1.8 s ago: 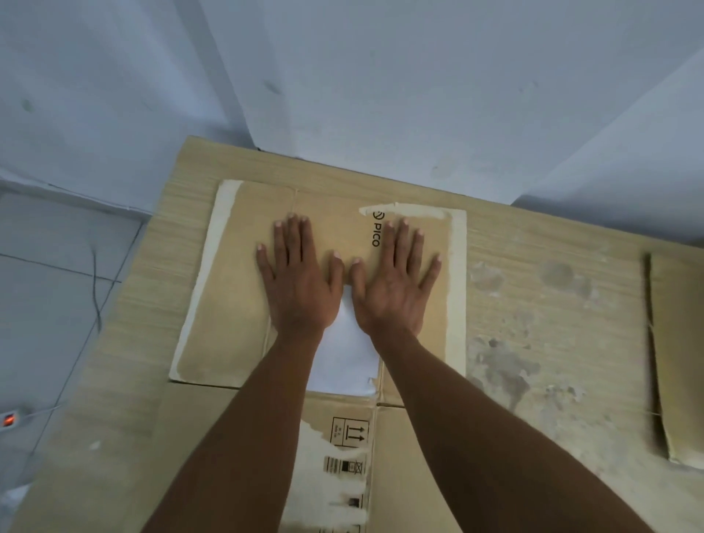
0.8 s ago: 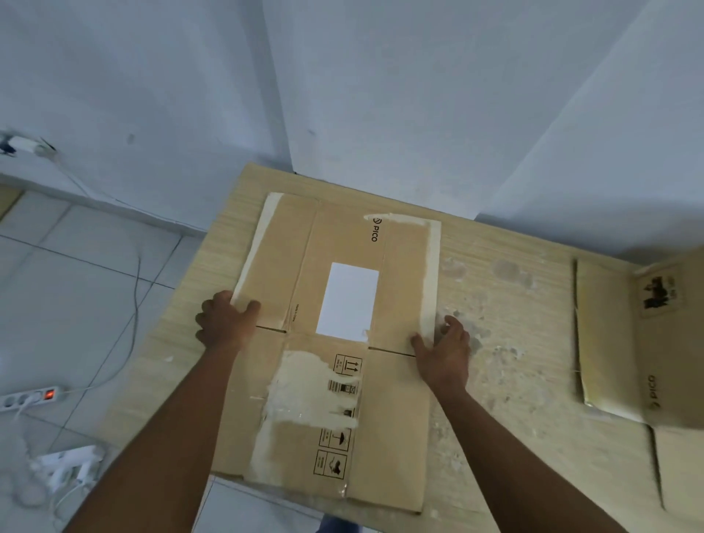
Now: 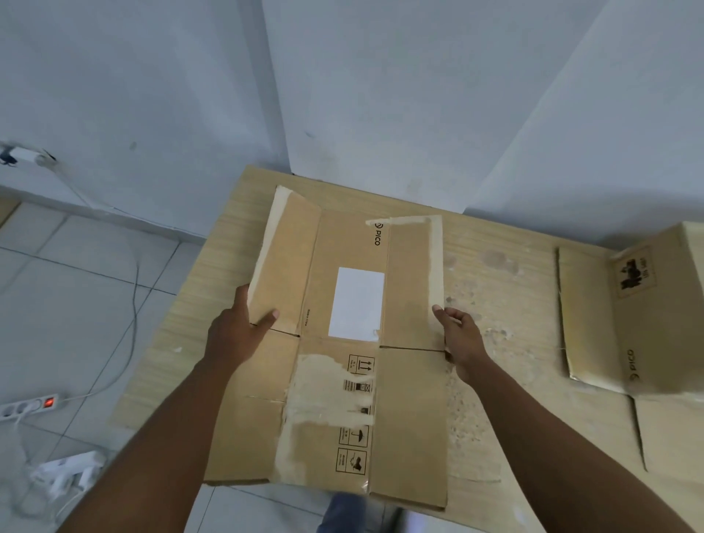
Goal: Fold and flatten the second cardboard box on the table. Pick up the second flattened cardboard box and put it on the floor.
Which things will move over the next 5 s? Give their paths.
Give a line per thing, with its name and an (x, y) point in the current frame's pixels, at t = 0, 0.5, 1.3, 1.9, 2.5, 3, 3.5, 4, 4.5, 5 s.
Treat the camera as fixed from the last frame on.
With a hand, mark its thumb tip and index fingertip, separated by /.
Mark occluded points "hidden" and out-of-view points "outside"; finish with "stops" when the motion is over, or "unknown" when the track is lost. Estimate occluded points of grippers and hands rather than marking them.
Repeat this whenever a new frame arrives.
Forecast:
flattened cardboard box with blank white label: (342, 343) (390, 366) outside outside outside outside (675, 459) (634, 434) (623, 430) (621, 429)
left hand: (277, 311)/(247, 291) (330, 320)/(304, 293) outside outside outside outside (649, 444)/(635, 428) (610, 420)/(591, 407) (599, 416)/(578, 408) (628, 425)/(605, 405)
right hand: (436, 305)/(443, 311) (483, 334)/(483, 328) outside outside outside outside outside (686, 442)/(689, 432) (671, 439)/(684, 433) (690, 447)/(701, 441)

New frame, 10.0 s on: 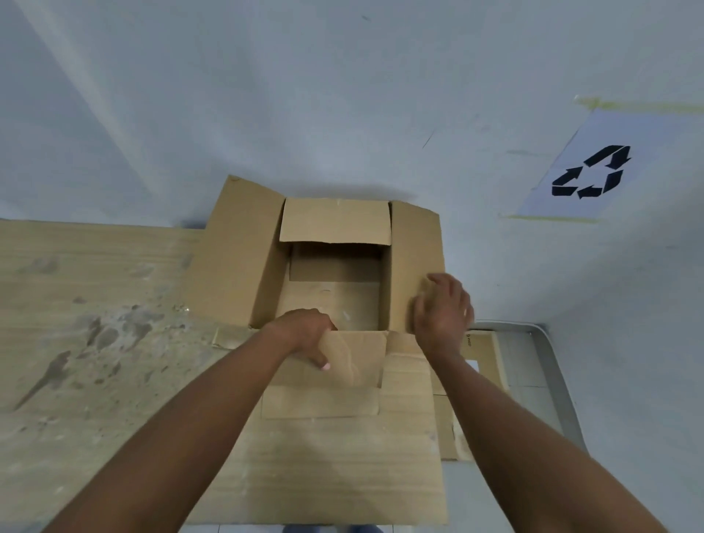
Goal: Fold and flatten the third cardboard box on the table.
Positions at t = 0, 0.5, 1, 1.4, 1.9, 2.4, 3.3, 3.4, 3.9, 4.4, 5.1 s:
cardboard box with UN 3481 mark and shipping labels: (332, 292) (322, 296) (320, 310) (320, 310) (308, 296) (289, 302) (307, 310) (311, 309) (310, 291) (280, 267) (226, 342)
left hand: (327, 370)/(330, 347) (319, 384)/(319, 363) (333, 360)/(327, 339) (251, 255)/(199, 226) (262, 267)/(241, 243) (266, 292)/(242, 251) (327, 278)/(324, 209) (332, 259)/(328, 210) (300, 210)/(308, 195) (196, 185)/(208, 181) (165, 330)/(130, 301)
right hand: (421, 295)/(429, 279) (370, 256)/(370, 215) (379, 251)/(377, 215) (390, 259)/(450, 250) (420, 219)/(424, 217) (352, 194)/(388, 200) (363, 207)/(388, 206) (365, 211)/(389, 208) (389, 255)/(386, 271) (379, 259)/(343, 275) (302, 324)/(321, 298)

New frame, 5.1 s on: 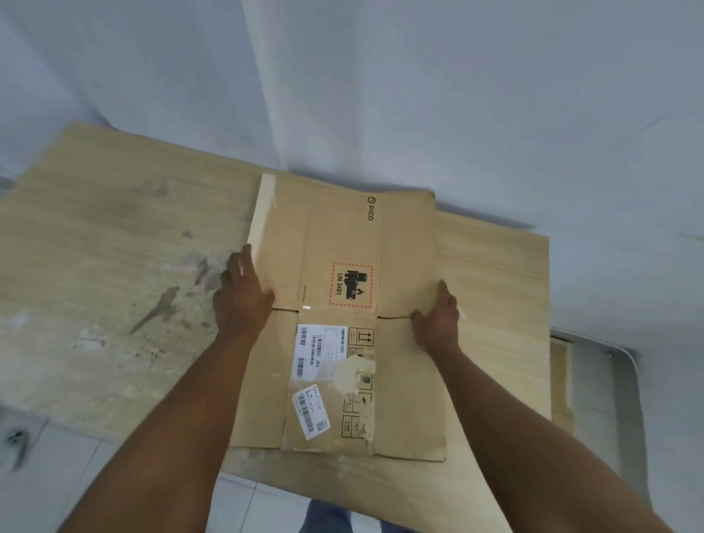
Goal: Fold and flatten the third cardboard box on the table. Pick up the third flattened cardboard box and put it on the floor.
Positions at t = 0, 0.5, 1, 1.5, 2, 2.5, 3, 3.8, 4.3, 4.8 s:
cardboard box with UN 3481 mark and shipping labels: (341, 319) (335, 317) (335, 315) (339, 312) (338, 308) (338, 315) (338, 326) (423, 384) (679, 488) outside
left hand: (275, 289)/(245, 251) (330, 337)/(308, 300) (328, 336)/(308, 299) (330, 250)/(306, 224) (331, 254)/(306, 226) (250, 265)/(236, 268) (266, 279)/(244, 285) (347, 331)/(321, 305) (605, 409)/(577, 367) (662, 388)/(645, 356)
right hand: (416, 313)/(439, 288) (346, 346)/(362, 310) (340, 349)/(362, 310) (355, 257)/(379, 232) (346, 263)/(380, 231) (410, 298)/(444, 282) (421, 299)/(436, 290) (524, 355)/(524, 331) outside outside

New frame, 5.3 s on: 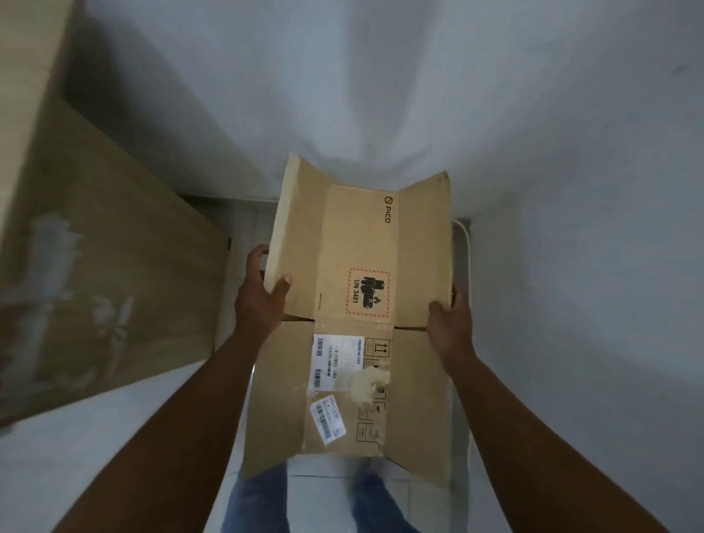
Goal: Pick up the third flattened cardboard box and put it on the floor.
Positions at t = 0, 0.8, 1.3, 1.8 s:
cardboard box with UN 3481 mark and shipping labels: (354, 322) (347, 302) stops
left hand: (291, 273)/(268, 248) (307, 280)/(293, 267) (307, 276)/(283, 273) (310, 275)/(282, 270)
right hand: (437, 304)/(450, 282) (397, 293)/(407, 281) (380, 289)/(404, 284) (378, 287)/(410, 284)

